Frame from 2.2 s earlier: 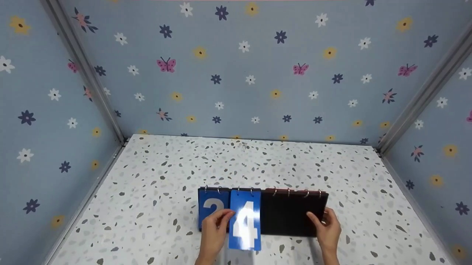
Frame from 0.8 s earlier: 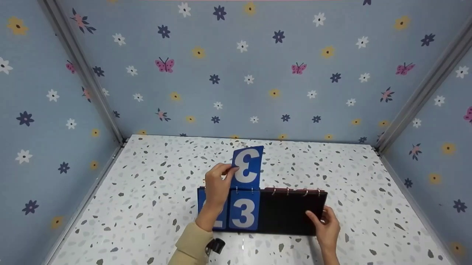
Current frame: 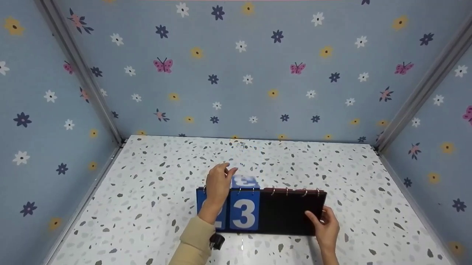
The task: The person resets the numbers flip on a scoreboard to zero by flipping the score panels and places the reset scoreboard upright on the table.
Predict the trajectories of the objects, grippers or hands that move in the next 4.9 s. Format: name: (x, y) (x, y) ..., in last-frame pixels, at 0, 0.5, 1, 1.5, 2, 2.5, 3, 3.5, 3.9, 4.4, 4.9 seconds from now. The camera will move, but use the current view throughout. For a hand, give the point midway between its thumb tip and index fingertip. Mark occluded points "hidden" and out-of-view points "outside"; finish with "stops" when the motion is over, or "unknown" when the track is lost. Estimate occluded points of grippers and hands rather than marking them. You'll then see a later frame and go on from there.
blue number 3 card: (244, 211) (244, 211) (244, 211) (244, 211) (248, 214) (247, 215) (244, 219) (244, 217) (246, 201) (247, 174) (245, 165)
left hand: (228, 163) (226, 173) (229, 195) (230, 207) (233, 211) (231, 212) (230, 210) (225, 207) (227, 194) (229, 171) (229, 160)

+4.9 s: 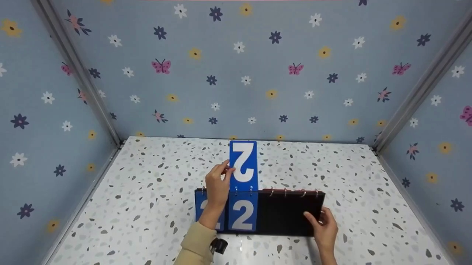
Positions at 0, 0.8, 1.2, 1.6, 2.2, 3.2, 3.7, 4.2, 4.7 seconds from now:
blue number 2 card: (243, 212) (243, 212) (243, 212) (243, 212) (246, 214) (244, 219) (243, 214) (247, 188) (245, 168)
left hand: (227, 161) (225, 180) (226, 195) (227, 205) (231, 213) (229, 214) (225, 209) (227, 184) (229, 162)

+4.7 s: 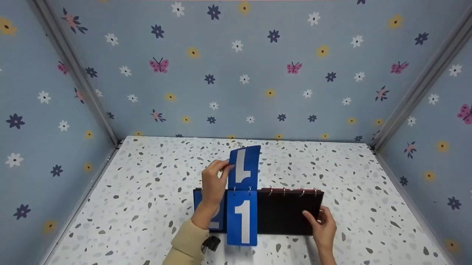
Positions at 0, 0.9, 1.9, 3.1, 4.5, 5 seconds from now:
blue number 1 card: (242, 218) (242, 218) (242, 218) (247, 218) (244, 168) (243, 168)
left hand: (228, 161) (225, 165) (228, 206) (229, 209) (230, 161) (228, 160)

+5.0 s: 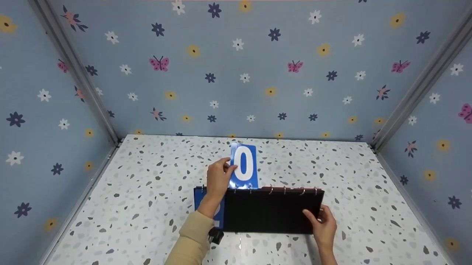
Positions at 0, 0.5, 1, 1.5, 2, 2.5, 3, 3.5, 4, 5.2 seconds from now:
blue number 2 card: (200, 201) (200, 201) (200, 201) (200, 201) (200, 201) (210, 211) (209, 211) (207, 218) (207, 217) (209, 165)
left hand: (229, 159) (227, 166) (218, 177) (205, 196) (198, 202) (196, 203) (196, 206) (192, 209) (189, 200) (195, 163)

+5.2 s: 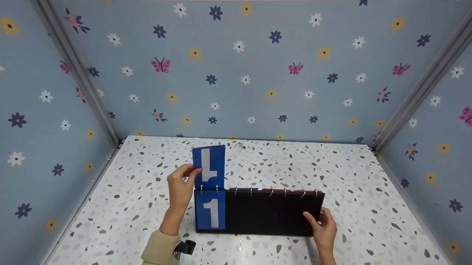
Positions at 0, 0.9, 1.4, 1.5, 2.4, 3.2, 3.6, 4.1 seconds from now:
blue number 1 card: (211, 211) (211, 211) (211, 211) (211, 211) (211, 211) (209, 218) (206, 219) (206, 204)
left hand: (195, 164) (195, 168) (190, 175) (189, 178) (195, 206) (193, 211) (190, 210) (189, 200)

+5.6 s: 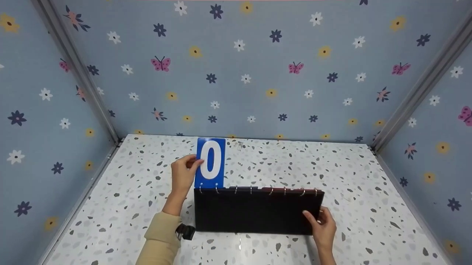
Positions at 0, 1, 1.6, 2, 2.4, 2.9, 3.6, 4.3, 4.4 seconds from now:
black flip scoreboard: (259, 211) (259, 211) (259, 211) (258, 210) (254, 207) (252, 206) (249, 205) (250, 198) (250, 199)
left hand: (196, 154) (191, 170) (195, 194) (197, 197) (196, 178) (195, 173) (228, 198) (227, 173) (229, 171)
right hand: (303, 204) (303, 204) (303, 206) (303, 208) (293, 215) (290, 226) (297, 212) (283, 231) (279, 233)

